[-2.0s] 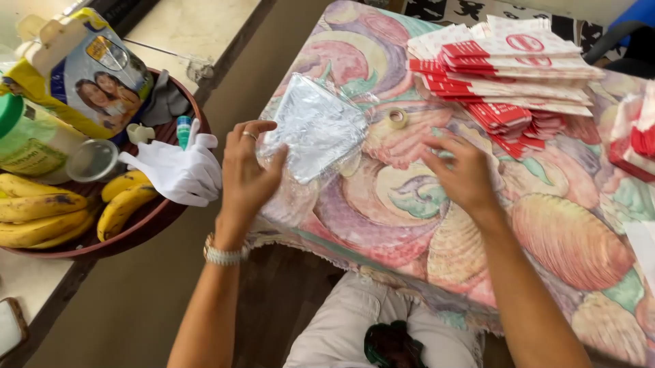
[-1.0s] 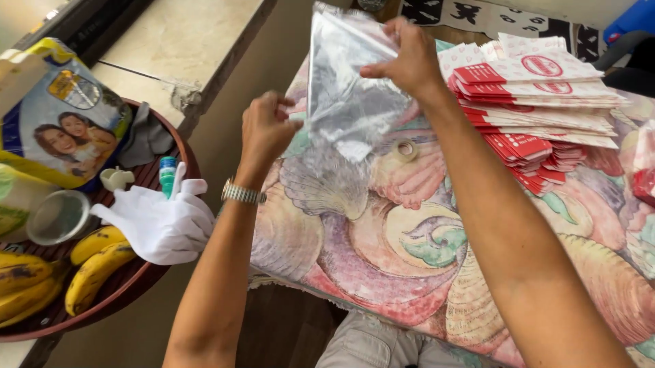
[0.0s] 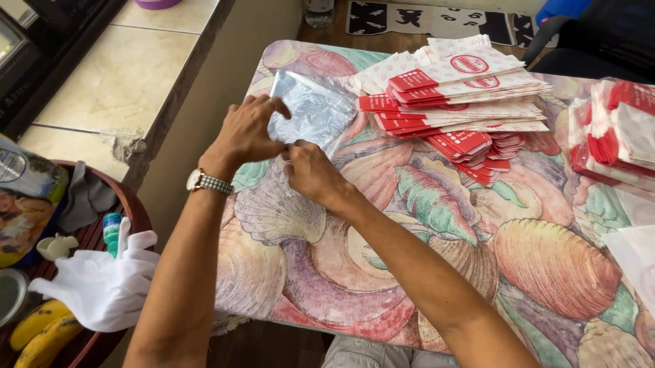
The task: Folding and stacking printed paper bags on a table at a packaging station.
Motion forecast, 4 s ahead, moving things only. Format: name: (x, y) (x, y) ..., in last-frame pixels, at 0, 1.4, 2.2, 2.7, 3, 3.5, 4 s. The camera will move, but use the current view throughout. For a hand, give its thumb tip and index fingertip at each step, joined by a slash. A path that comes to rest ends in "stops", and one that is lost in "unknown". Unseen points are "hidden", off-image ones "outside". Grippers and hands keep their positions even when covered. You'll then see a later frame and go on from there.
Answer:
small roll of clear tape: (290, 151) (309, 114) stops
left hand: (284, 144)/(284, 119) (296, 147)/(299, 114) (453, 110)/(432, 59) (436, 140)/(424, 73) (423, 145)/(419, 83) (430, 138)/(416, 97) (455, 144)/(427, 85)
right hand: (285, 168)/(285, 161) (452, 103)/(442, 94) (537, 91)/(542, 76) (520, 120)/(555, 117) (523, 118)/(539, 116) (518, 111)/(509, 125) (505, 115)/(519, 110)

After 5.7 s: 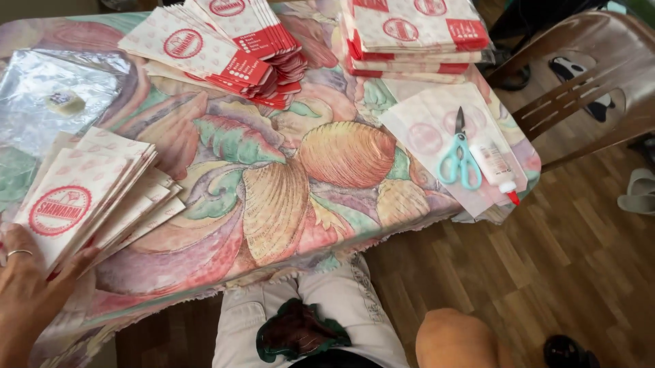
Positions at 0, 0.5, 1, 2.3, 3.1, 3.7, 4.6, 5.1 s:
stack of red and white paper bags: (72, 210) (90, 204) (91, 223) (79, 229) stops
red and white paper bag: hidden hidden hidden (272, 235) (99, 284) (289, 186) (276, 222) (276, 222)
red and white paper bag: hidden hidden hidden hidden (320, 189) (480, 134) (317, 170) (259, 198)
left hand: (93, 249)/(14, 232) (107, 240)/(33, 214) (119, 245)/(38, 209) (263, 267)/(252, 201) (100, 328)/(55, 265) (307, 212)/(300, 155) (291, 241)/(276, 148) (225, 251)/(215, 184)

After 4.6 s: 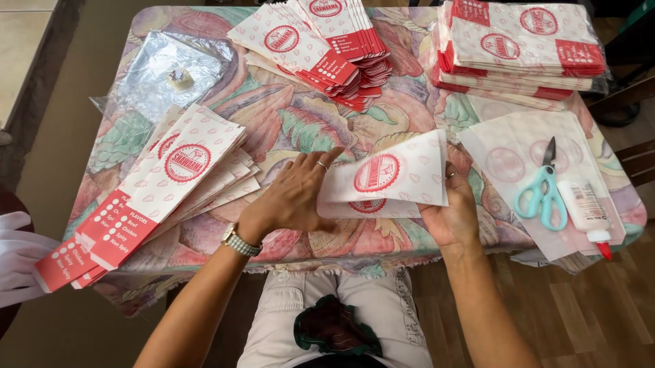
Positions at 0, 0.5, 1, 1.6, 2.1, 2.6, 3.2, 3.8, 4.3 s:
red and white paper bag: (370, 176) (313, 192) (214, 134) (372, 184) (374, 193) (362, 199) (362, 199) hidden hidden
red and white paper bag: hidden (394, 185) (360, 198) (372, 214) hidden hidden hidden hidden hidden
red and white paper bag: hidden hidden hidden hidden hidden hidden (248, 183) (329, 203) (326, 208)
left hand: (337, 239)/(339, 148) (276, 236)/(278, 171) (186, 206)/(177, 147) (361, 215)/(340, 169) (364, 224)/(339, 173) (280, 184)/(256, 149) (242, 225)/(212, 174) (320, 254)/(304, 181) (303, 237)/(302, 188)
right hand: (442, 174)/(439, 164) (428, 186)/(433, 183) (431, 193)/(427, 189) (423, 184)/(423, 162) (386, 230)/(362, 167) (366, 224)/(358, 179) (385, 179)/(374, 154) (397, 185)/(394, 165) (400, 175)/(394, 169)

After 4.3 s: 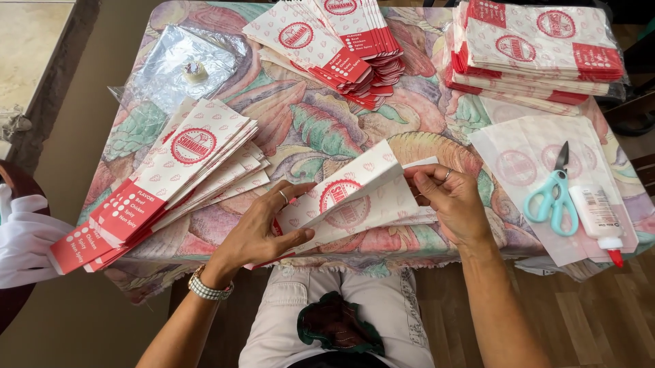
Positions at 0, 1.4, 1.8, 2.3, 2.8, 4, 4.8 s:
red and white paper bag: (338, 206) (342, 215) (210, 209) (333, 205) (386, 188) hidden hidden
red and white paper bag: hidden hidden (399, 186) (429, 183) (429, 183) hidden hidden
red and white paper bag: hidden hidden hidden hidden hidden (323, 205) (166, 218)
left hand: (315, 235)/(315, 186) (311, 254)/(320, 191) (184, 259)/(178, 199) (293, 245)/(299, 185) (198, 183)/(151, 138) (284, 244)/(286, 187) (142, 277)/(121, 220)
right hand: (414, 177)/(407, 171) (401, 213)/(403, 196) (457, 189)/(457, 178) (450, 186)/(447, 177) (461, 183)/(457, 177) (395, 190)/(397, 167) (448, 188)/(451, 181)

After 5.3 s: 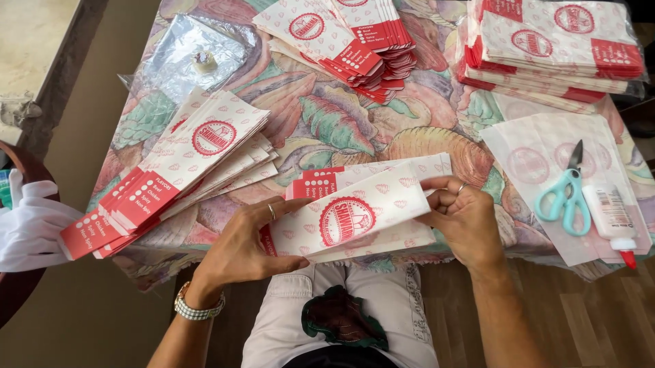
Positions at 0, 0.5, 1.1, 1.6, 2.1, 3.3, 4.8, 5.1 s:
red and white paper bag: (343, 220) (175, 224) (334, 230) (164, 234) (315, 239) (391, 193) hidden hidden
red and white paper bag: hidden (389, 181) (375, 174) hidden hidden hidden hidden hidden
red and white paper bag: hidden hidden hidden (386, 186) (373, 173) hidden hidden hidden
red and white paper bag: hidden hidden hidden hidden hidden hidden (331, 214) (281, 224)
left hand: (306, 262)/(306, 202) (152, 282)/(133, 229) (298, 279)/(300, 212) (141, 299)/(114, 240) (268, 283)/(267, 221) (211, 175)/(167, 145) (304, 251)/(292, 200) (255, 262)/(243, 212)
right hand: (410, 212)/(417, 187) (459, 180)/(463, 171) (405, 216)/(409, 199) (463, 184)/(467, 175) (412, 210)/(408, 194) (472, 181)/(474, 166) (401, 205)/(410, 178) (438, 184)/(447, 173)

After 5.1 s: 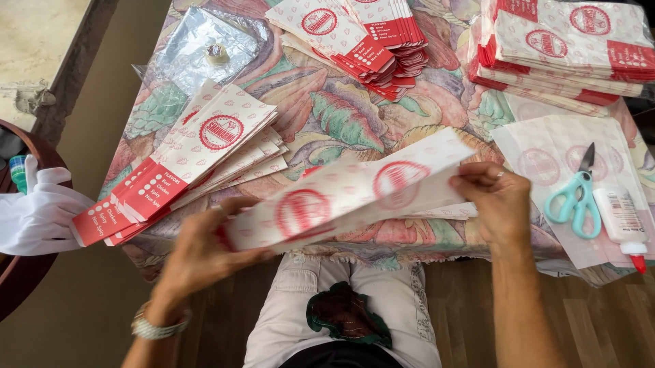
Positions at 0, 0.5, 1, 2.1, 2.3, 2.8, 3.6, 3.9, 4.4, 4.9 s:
red and white paper bag: (297, 215) (279, 220) (330, 226) (391, 191) (401, 198) (404, 203) (404, 203) (404, 203) hidden hidden
red and white paper bag: (397, 182) (383, 176) (383, 176) hidden hidden hidden hidden hidden hidden hidden
red and white paper bag: hidden hidden hidden (364, 155) (381, 157) (363, 95) (355, 150) (369, 171) (367, 188) (204, 150)
red and white paper bag: hidden hidden hidden hidden (455, 157) (483, 122) (406, 181) hidden hidden hidden
left hand: (265, 254)/(253, 204) (248, 264)/(234, 216) (296, 268)/(283, 221) (345, 185)/(348, 170) (366, 188)/(368, 168) (337, 91)/(334, 93) (344, 206)/(325, 128) (351, 218)/(350, 144) (342, 232)/(345, 158) (194, 205)/(170, 136)
right hand: (449, 183)/(458, 172) (462, 186)/(463, 175) (432, 206)/(435, 192) (476, 177)/(480, 172) (486, 170)/(492, 162) (537, 149)/(553, 142) (470, 160)/(461, 151) (465, 156)/(443, 148) (446, 177)/(458, 161) (470, 185)/(470, 179)

